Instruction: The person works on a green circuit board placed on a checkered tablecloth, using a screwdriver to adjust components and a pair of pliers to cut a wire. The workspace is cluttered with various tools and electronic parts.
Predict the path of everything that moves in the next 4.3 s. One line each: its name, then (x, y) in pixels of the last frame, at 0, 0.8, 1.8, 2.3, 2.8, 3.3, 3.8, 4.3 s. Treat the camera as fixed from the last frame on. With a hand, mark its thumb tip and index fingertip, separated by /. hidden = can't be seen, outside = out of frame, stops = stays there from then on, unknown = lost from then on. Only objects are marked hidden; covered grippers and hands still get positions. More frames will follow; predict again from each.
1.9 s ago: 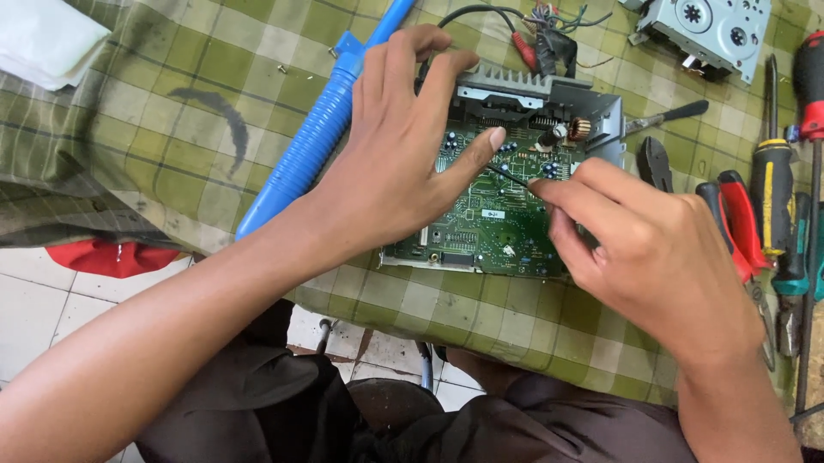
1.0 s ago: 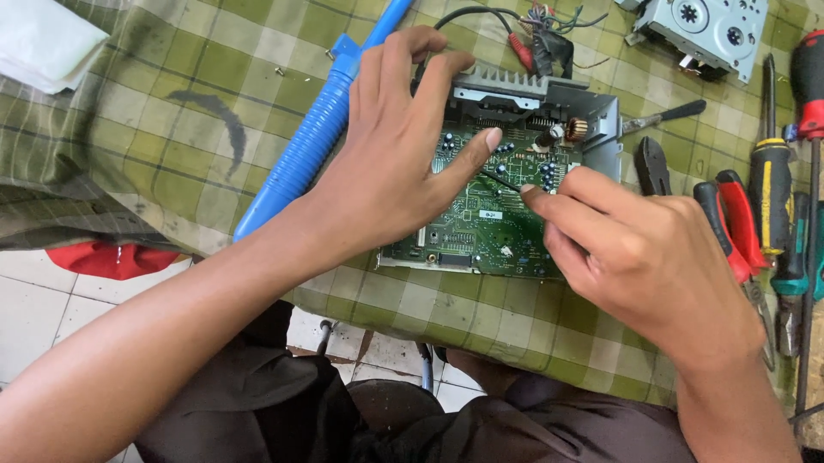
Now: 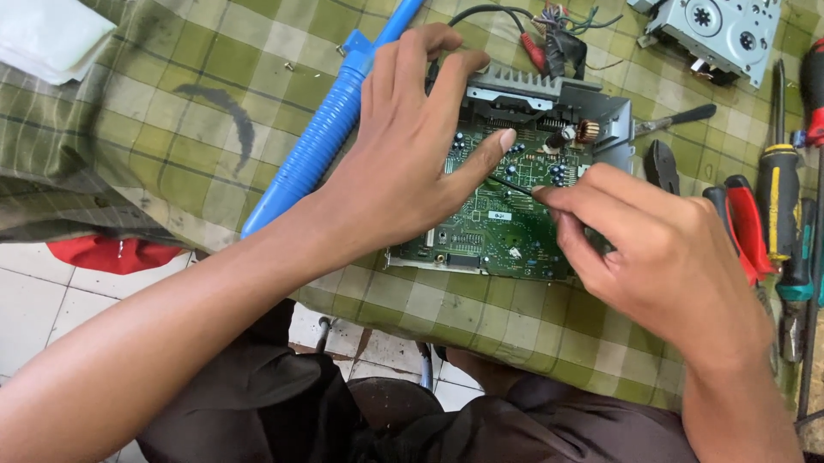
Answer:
thin screwdriver with dark green handle: (539, 197) (538, 193) (531, 208) (526, 208) (521, 208) (520, 212) (530, 212) (528, 221)
right hand: (567, 209)/(549, 201) (566, 204)/(545, 195) (553, 219)/(533, 210) (546, 224)/(533, 216) (543, 219)/(530, 220) (533, 225)/(523, 222) (552, 224)/(537, 221) (546, 235)/(538, 233)

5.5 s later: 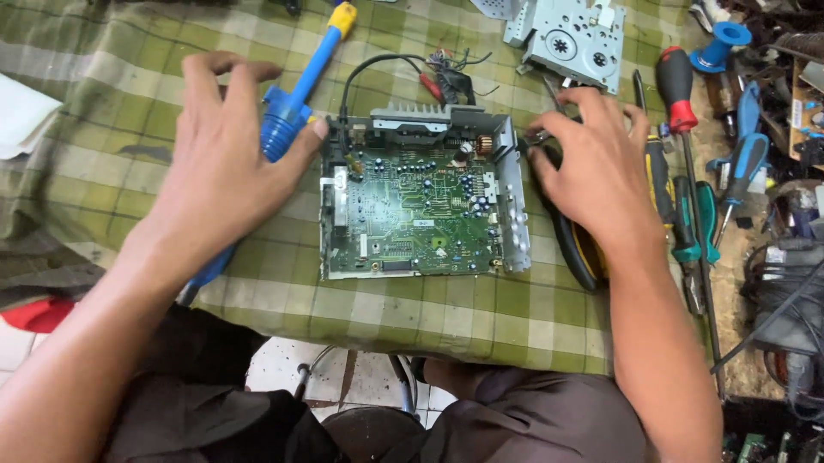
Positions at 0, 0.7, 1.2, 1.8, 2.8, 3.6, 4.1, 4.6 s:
thin screwdriver with dark green handle: (577, 148) (600, 186) stops
small black brush: (538, 136) (448, 205) (598, 99) (561, 123) stops
yellow and black screwdriver: (657, 167) (657, 167) (657, 167) (657, 167) (679, 103) (669, 114) (645, 116) (639, 139)
left hand: (325, 128)/(275, 88) (386, 164)/(351, 101) (414, 163)/(385, 96) (411, 187)/(389, 120) (409, 192)/(385, 131) (405, 171)/(392, 133) stops
right hand: (530, 160)/(532, 129) (446, 205)/(442, 210) (613, 105)/(623, 76) (706, 136)/(703, 136) (676, 88)/(695, 60) (700, 119)/(707, 15) (641, 171)/(629, 89) (590, 125)/(630, 118)

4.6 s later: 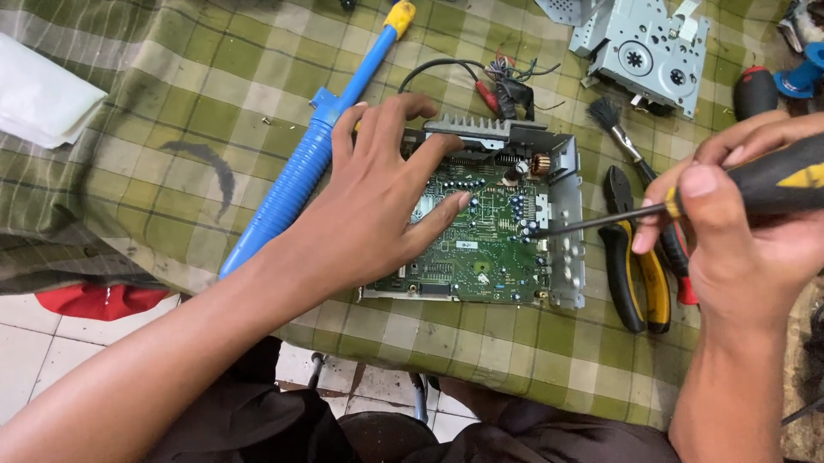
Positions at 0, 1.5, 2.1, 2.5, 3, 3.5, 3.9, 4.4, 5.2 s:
green circuit board in metal chassis: (471, 220) (471, 220) (471, 220) (471, 220) (471, 220) (471, 220) (471, 220) (459, 236) (459, 275)
yellow and black screwdriver: (747, 186) (704, 183) outside (707, 142) stops
bundle of colored wires: (509, 86) (509, 86) (509, 86) (509, 86) (509, 86) (509, 86) (511, 86) (516, 83) (559, 147)
left hand: (464, 195)/(450, 150) (461, 198)/(446, 151) (473, 203)/(461, 154) (462, 162)/(450, 123) (359, 146)/(307, 127) (381, 118)/(334, 61) (526, 85)/(503, 90) (557, 96)/(540, 91) (540, 138)/(618, 122)
right hand: (691, 166)/(742, 163) (632, 150)/(685, 160) (823, 130)/outside outside outside outside unknown

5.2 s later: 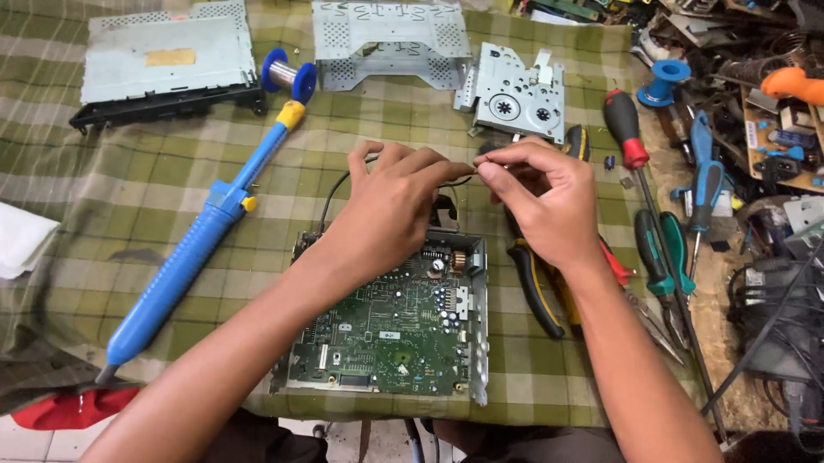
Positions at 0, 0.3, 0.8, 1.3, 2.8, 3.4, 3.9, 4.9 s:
yellow and black screwdriver: (578, 147) (578, 147) (578, 147) (615, 160) (598, 168) stops
yellow and black cutting pliers: (530, 264) (530, 264) (530, 264) (530, 264) (489, 194) stops
bundle of colored wires: (444, 195) (444, 200) (445, 197) (439, 192) (413, 188) stops
left hand: (415, 195)/(470, 172) (466, 191)/(459, 191) (451, 168)/(441, 182) (432, 159)/(431, 164) (414, 157)/(410, 156) stops
right hand: (483, 167)/(481, 165) (492, 164)/(489, 161) (584, 189)/(594, 200) (553, 231)/(571, 233) (486, 221)/(516, 223) (483, 222)/(519, 223) (494, 234)/(497, 162) (504, 218)/(503, 173)

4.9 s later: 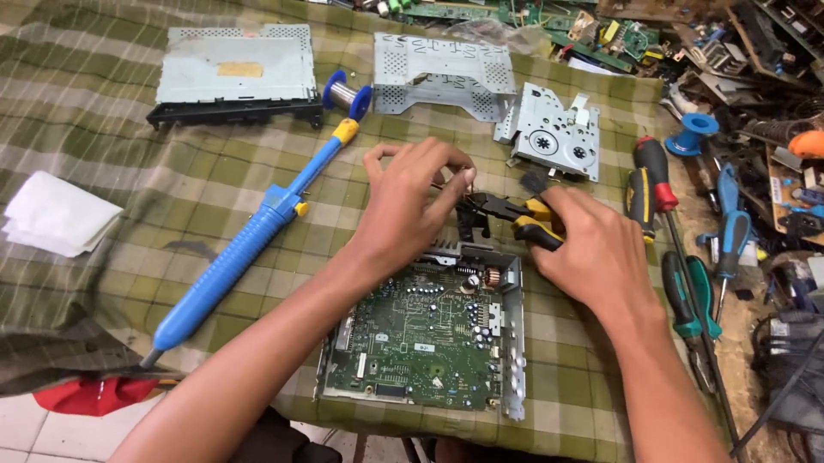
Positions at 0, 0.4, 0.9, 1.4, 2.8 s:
yellow and black cutting pliers: (525, 217) (570, 195) (578, 210) (551, 214) (544, 223)
bundle of colored wires: (469, 208) (485, 222) stops
short piece of brown wire: hidden (468, 170) (513, 185) (507, 178) (504, 191)
left hand: (472, 177)/(470, 176) (473, 163)/(467, 160) (511, 202)/(511, 196) (505, 190)/(506, 189) (503, 204)/(501, 208)
right hand: (546, 243)/(548, 201) (570, 219)/(583, 188) (556, 220)/(566, 216) (530, 237)/(545, 232) (526, 228)/(541, 228)

